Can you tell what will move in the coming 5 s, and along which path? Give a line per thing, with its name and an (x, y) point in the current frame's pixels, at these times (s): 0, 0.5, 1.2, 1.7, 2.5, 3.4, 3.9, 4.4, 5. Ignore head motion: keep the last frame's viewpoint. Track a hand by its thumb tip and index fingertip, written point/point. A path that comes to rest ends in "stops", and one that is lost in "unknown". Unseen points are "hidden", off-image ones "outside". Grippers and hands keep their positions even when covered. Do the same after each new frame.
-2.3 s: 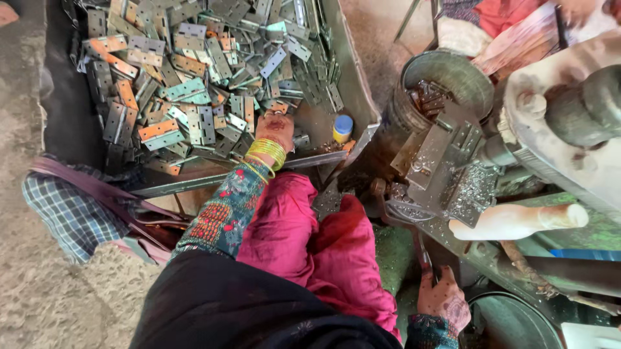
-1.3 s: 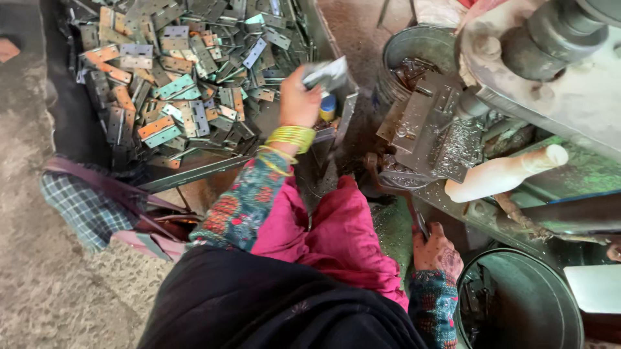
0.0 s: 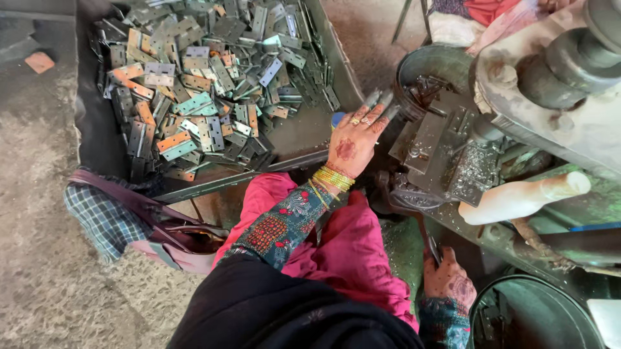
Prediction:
bent metal lever handle: (425, 231) (426, 227) (417, 219) (417, 219) (434, 236) (415, 236) (417, 236) (415, 237) (413, 242)
small bunch of steel hinges: (380, 103) (392, 168) (430, 246) (427, 246) (431, 186) (436, 146) (438, 147) (438, 140) (438, 142)
left hand: (370, 137)/(384, 121) (377, 170)/(399, 143) (416, 254)/(424, 236) (411, 252)/(424, 238) (431, 210)/(439, 200) (438, 169)/(435, 161) (437, 167)/(437, 151) (437, 166)/(437, 159) (428, 166)/(433, 146)
right hand: (427, 256)/(447, 248) (436, 253)/(453, 242) (442, 259)/(450, 247) (439, 260)/(447, 249) (441, 250)/(449, 242) (409, 253)/(419, 259) (410, 254)/(420, 259) (407, 256)/(416, 263) (408, 264)/(416, 270)

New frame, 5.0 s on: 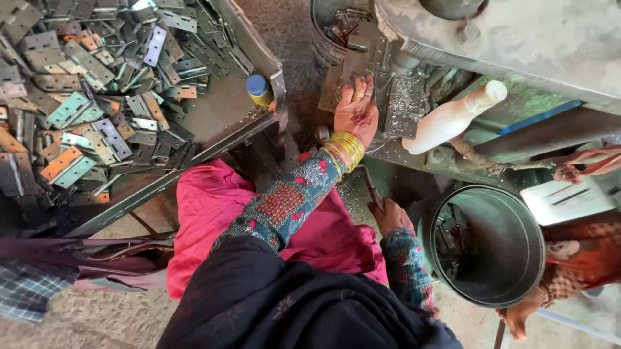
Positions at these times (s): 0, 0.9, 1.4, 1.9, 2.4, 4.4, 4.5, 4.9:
bent metal lever handle: (370, 184) (373, 172) (378, 181) (375, 173) (378, 170) (376, 176) stops
small bunch of steel hinges: (365, 76) (367, 68) (380, 80) (358, 89) (363, 85) (375, 61) (375, 57) (367, 62)
left hand: (362, 105)/(362, 81) (369, 100)/(365, 81) (384, 113)/(384, 104) (364, 119)/(361, 111) (376, 114)/(371, 98) (380, 82)/(383, 65) (381, 83)/(382, 64) (379, 100)/(384, 79)
right hand: (370, 207)/(380, 209) (390, 183)/(404, 172) (395, 173)/(401, 167) (394, 175)/(403, 166) (377, 188)/(392, 176) (375, 199)/(385, 201) stops

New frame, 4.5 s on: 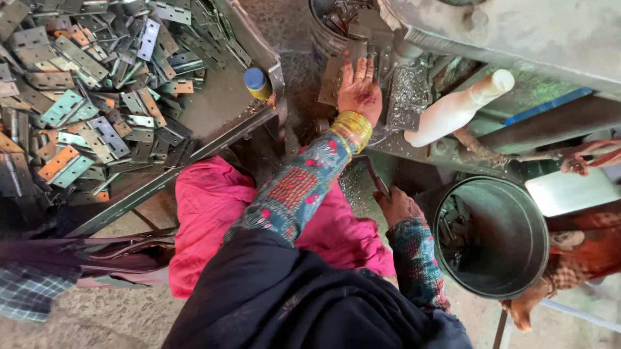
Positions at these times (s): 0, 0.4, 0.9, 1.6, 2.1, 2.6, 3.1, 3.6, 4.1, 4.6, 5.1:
bent metal lever handle: (375, 175) (373, 180) (377, 166) (375, 167) (375, 169) (376, 168) (375, 166) (372, 182) (364, 187) stops
silver steel hinges: hidden hidden hidden (214, 81) (233, 114) (357, 102) (365, 80) (370, 70) (369, 72) (364, 67) (363, 59)
left hand: (373, 86)/(373, 68) (372, 103)/(376, 82) (238, 100)/(230, 87) (227, 97)/(225, 96) (224, 126)/(220, 114) (361, 123)/(363, 108) (364, 115)/(360, 109) (365, 105)/(364, 94) (354, 108)/(353, 83) (365, 99)/(360, 91) (369, 89)/(364, 84)
right hand: (374, 203)/(384, 204) (373, 202)/(386, 204) (399, 173)/(405, 172) (401, 176)/(407, 174) (398, 178)/(404, 175) (389, 183)/(397, 175) (381, 182)/(394, 176) (369, 202)/(382, 206) (360, 205)/(371, 206) (365, 203)/(374, 206) (368, 205)/(381, 206)

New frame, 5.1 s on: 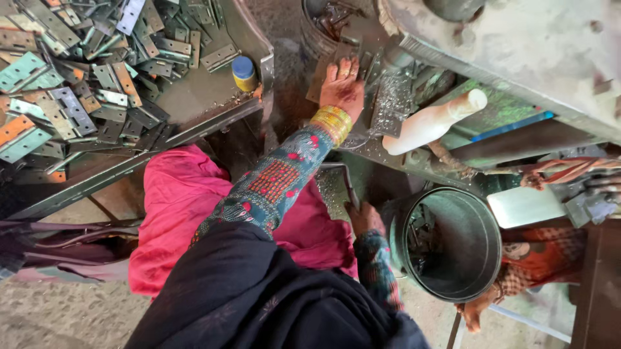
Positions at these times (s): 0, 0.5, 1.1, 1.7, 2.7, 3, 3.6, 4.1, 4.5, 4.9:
bent metal lever handle: (348, 184) (360, 164) (357, 163) (352, 182) (344, 188) (360, 176) (358, 168) (355, 171) (356, 168) (361, 172)
silver steel hinges: (353, 58) (357, 95) (346, 82) (352, 74) hidden hidden hidden hidden hidden hidden
grey steel hinge: (220, 58) (220, 58) (220, 58) (220, 58) (220, 58) (220, 58) (208, 77) (193, 106) (218, 114) (349, 112)
left hand: (357, 88)/(353, 83) (355, 121)/(359, 102) (349, 110)/(346, 107) (337, 93)/(335, 74) (342, 111)/(342, 93) (239, 141)/(222, 117) (211, 94)/(204, 82) (191, 109)/(179, 94) (213, 112)/(211, 98) (354, 139)/(361, 117)
right hand: (350, 203)/(361, 205) (376, 162)/(384, 157) (365, 177)/(376, 168) (354, 198)/(363, 201) (347, 208)/(358, 209) (378, 177)/(386, 170) (376, 170)/(383, 165) (371, 175)/(378, 168) (369, 173)/(378, 168) (372, 178)/(377, 172)

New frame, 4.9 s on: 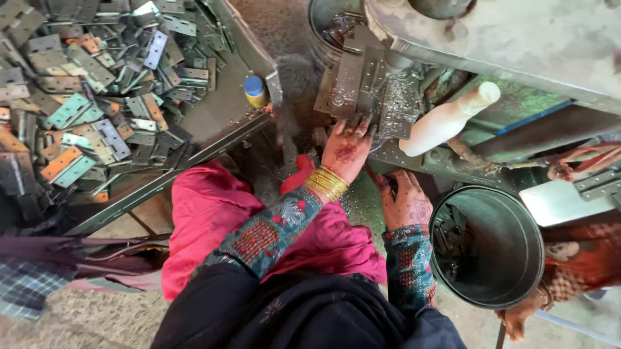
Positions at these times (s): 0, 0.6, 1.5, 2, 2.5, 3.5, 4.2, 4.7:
bent metal lever handle: (374, 175) (367, 187) (366, 185) (371, 179) (369, 177) (375, 174) (368, 183) (365, 185)
grey steel hinge: (359, 118) (360, 90) (359, 73) (359, 60) hidden hidden hidden hidden
left hand: (367, 144)/(373, 122) (359, 107)/(356, 101) (362, 98)/(359, 83) (365, 93)/(362, 87) (376, 128)/(379, 107) (365, 118)/(359, 100) (361, 121)/(355, 111) (365, 111)/(362, 96)
right hand: (385, 181)/(390, 175) (367, 203)/(379, 206) (368, 204)/(378, 209) (371, 196)/(383, 199) (385, 182)/(391, 172) (385, 184)/(391, 174) (368, 202)/(380, 203) (366, 206)/(377, 209)

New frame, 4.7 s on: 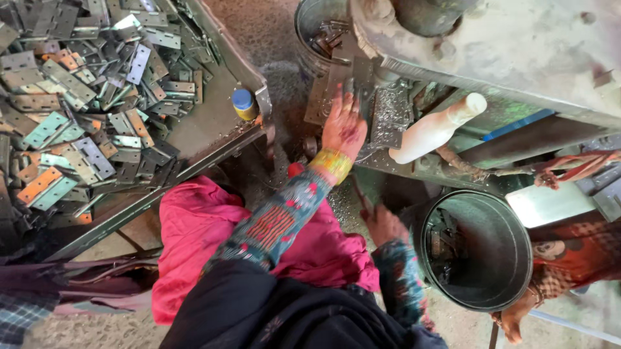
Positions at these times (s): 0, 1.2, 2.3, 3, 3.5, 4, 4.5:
bent metal lever handle: (360, 193) (366, 189) (365, 196) (371, 183) (373, 185) (370, 194) (370, 190)
dark steel hinge: hidden hidden hidden (146, 189) (163, 184) (173, 186) (326, 124)
left hand: (356, 119)/(352, 104) (361, 101)/(356, 83) (357, 110)/(357, 98) (165, 195)/(147, 186) (186, 195)/(182, 184) (170, 200)/(169, 186) (322, 141)/(328, 129)
right hand: (362, 215)/(373, 216) (365, 209)/(375, 210) (368, 215)/(377, 213) (411, 178)/(407, 167) (416, 175)/(413, 166) (397, 203)/(402, 204) (384, 211)/(395, 196)

